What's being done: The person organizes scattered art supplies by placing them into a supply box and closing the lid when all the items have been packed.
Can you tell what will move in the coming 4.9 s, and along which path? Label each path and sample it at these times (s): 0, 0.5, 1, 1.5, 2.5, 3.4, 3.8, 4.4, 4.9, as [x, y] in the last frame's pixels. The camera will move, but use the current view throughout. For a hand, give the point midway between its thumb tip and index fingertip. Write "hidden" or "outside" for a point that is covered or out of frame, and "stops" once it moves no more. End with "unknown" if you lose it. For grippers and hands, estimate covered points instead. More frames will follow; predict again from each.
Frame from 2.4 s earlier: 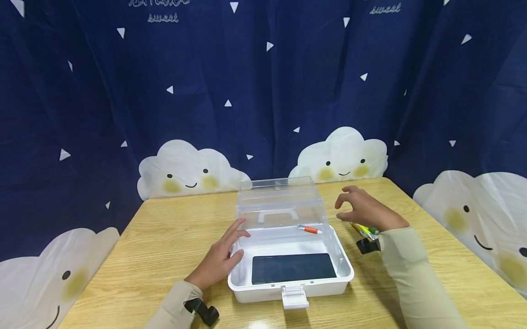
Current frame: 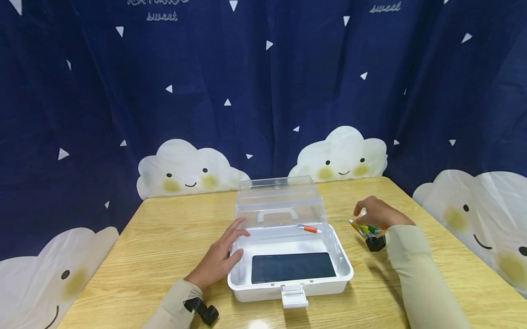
right hand: [357, 219] [360, 222] [360, 224] [360, 225] [361, 229] stops

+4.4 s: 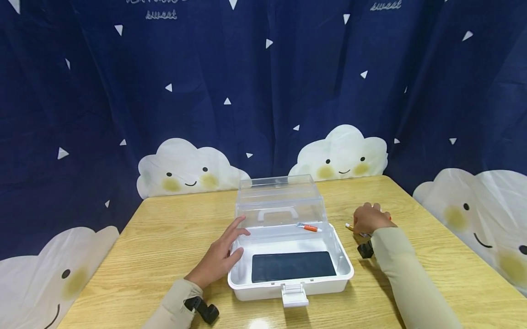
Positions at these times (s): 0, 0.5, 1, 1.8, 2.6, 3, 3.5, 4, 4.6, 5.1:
ochre paint tube with white cap: [356, 230] [355, 228] [353, 225] [349, 219] [344, 213] [339, 211] [335, 210] [330, 212] [323, 215] [317, 218]
right hand: [360, 231] [359, 230] [357, 226] [353, 220] [347, 215] [344, 214] [340, 213] [334, 214] [327, 217] [322, 219]

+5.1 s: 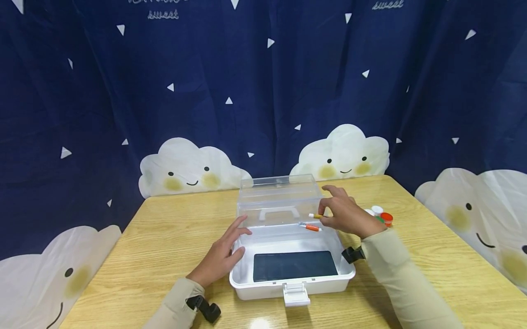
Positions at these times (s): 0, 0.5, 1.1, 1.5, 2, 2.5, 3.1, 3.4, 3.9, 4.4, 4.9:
right hand: [324, 219] [316, 222] stops

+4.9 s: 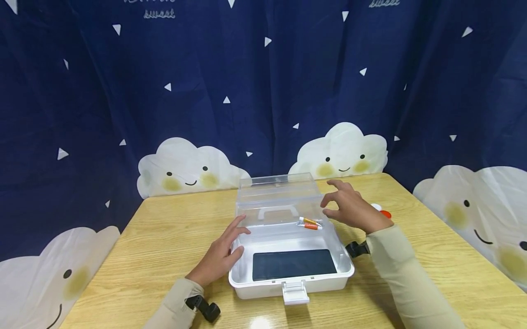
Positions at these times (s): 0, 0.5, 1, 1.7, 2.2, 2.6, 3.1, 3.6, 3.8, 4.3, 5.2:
right hand: [326, 211] [334, 206] [341, 204] [348, 202] [351, 203] [353, 203] [356, 205] [358, 205] [360, 206] [362, 207] [364, 210]

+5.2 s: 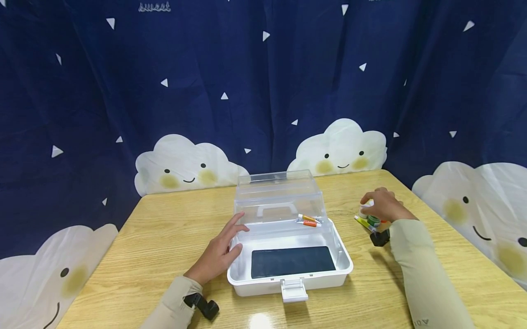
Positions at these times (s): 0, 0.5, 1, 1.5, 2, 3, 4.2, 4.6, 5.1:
bright yellow paint tube with white cap: [363, 222] [363, 222] [363, 222] [363, 222] [364, 224] [365, 226] [358, 214] [355, 210] [350, 205]
right hand: [363, 207] [362, 209] [360, 213] [361, 219] [363, 221] [365, 224] [358, 213] [354, 210] [349, 205]

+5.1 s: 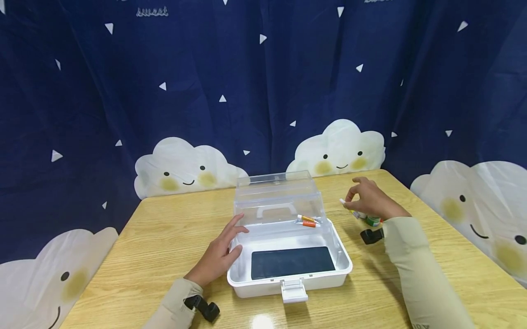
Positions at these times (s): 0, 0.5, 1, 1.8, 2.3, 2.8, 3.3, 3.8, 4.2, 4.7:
bright yellow paint tube with white cap: [348, 205] [343, 202] [337, 200] [319, 205] [311, 211] [311, 215] [311, 216] [307, 219] stops
right hand: [348, 205] [343, 203] [337, 201] [319, 206] [311, 213] stops

